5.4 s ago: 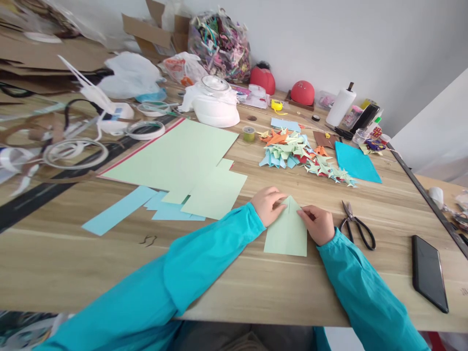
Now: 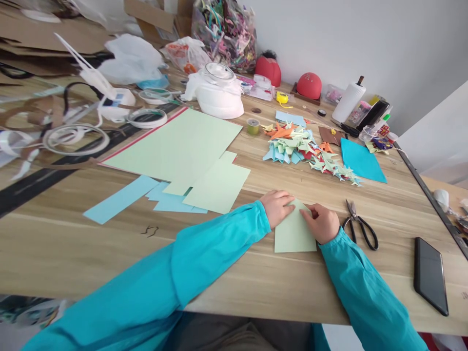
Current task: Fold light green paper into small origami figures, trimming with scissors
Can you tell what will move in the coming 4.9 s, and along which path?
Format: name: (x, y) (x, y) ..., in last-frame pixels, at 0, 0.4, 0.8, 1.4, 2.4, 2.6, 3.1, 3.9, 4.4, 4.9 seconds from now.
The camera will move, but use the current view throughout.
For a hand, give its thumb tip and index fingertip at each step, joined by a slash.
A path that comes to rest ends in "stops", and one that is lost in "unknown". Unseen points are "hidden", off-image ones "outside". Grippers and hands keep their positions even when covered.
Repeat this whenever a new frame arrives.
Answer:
right hand: (303, 210)/(307, 213) (305, 209)/(307, 214) (306, 213)/(305, 219) (299, 222)/(292, 211) (293, 231)/(293, 211) (297, 229)/(293, 212) stops

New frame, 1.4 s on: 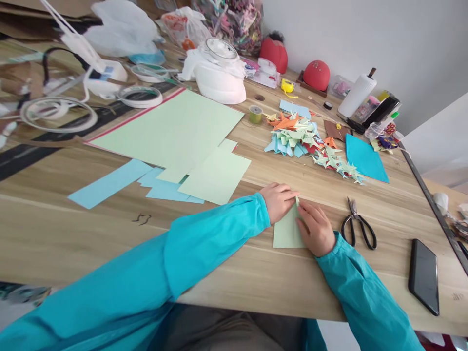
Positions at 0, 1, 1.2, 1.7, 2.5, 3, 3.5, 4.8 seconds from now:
right hand: (299, 218)/(293, 207) (293, 227)/(293, 207) (296, 225)/(293, 207) (300, 221)/(293, 208) stops

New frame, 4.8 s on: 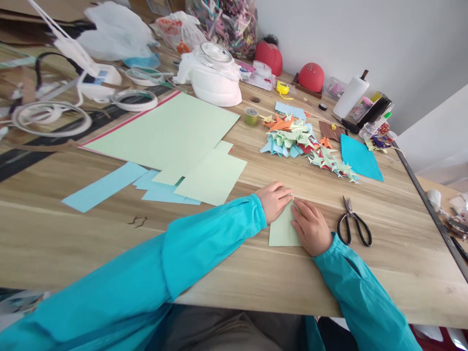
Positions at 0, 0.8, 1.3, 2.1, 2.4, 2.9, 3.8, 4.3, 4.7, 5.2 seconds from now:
right hand: (294, 221)/(289, 209) (294, 220)/(289, 209) (293, 222)/(288, 209) (284, 229)/(290, 205) (284, 234)/(292, 206) (285, 260)/(300, 231) (293, 211)/(293, 200) (293, 213)/(295, 202) (294, 216)/(295, 205) (297, 229)/(298, 215)

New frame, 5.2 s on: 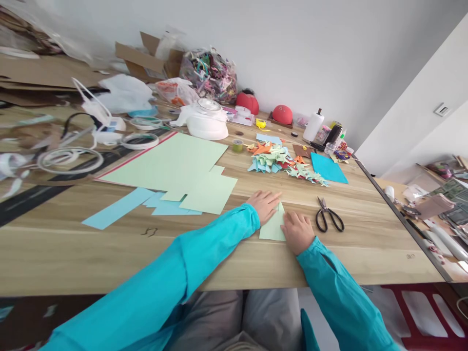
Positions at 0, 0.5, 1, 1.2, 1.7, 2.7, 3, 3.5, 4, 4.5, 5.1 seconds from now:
light green folding paper: (275, 226) (282, 212) (287, 201) (283, 202) (283, 193) stops
left hand: (276, 209)/(280, 201) (265, 215)/(271, 207) (268, 206)/(269, 206) (270, 205)/(270, 205) (271, 206)/(269, 210) (271, 214)/(276, 212) (270, 214)/(275, 210) stops
right hand: (283, 226)/(283, 216) (291, 204)/(285, 200) (274, 214)/(275, 205) (282, 209)/(274, 206) (280, 208)/(277, 210) (281, 198)/(283, 198) (281, 198)/(282, 199) (281, 198)/(282, 197) (281, 197)/(281, 197) (285, 197)/(281, 197) (284, 199)/(282, 195)

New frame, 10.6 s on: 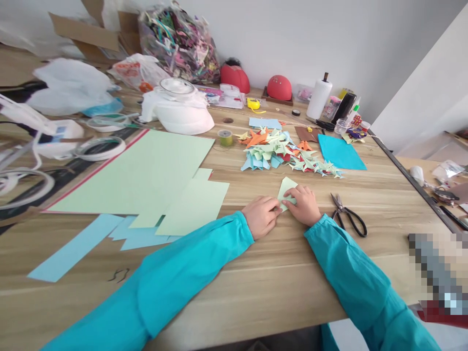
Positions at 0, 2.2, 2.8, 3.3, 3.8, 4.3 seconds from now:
right hand: (284, 200)/(285, 197) (299, 210)/(287, 204) (295, 211)/(286, 204) (289, 211)/(285, 199) (296, 204)/(297, 191) (315, 196)/(311, 186)

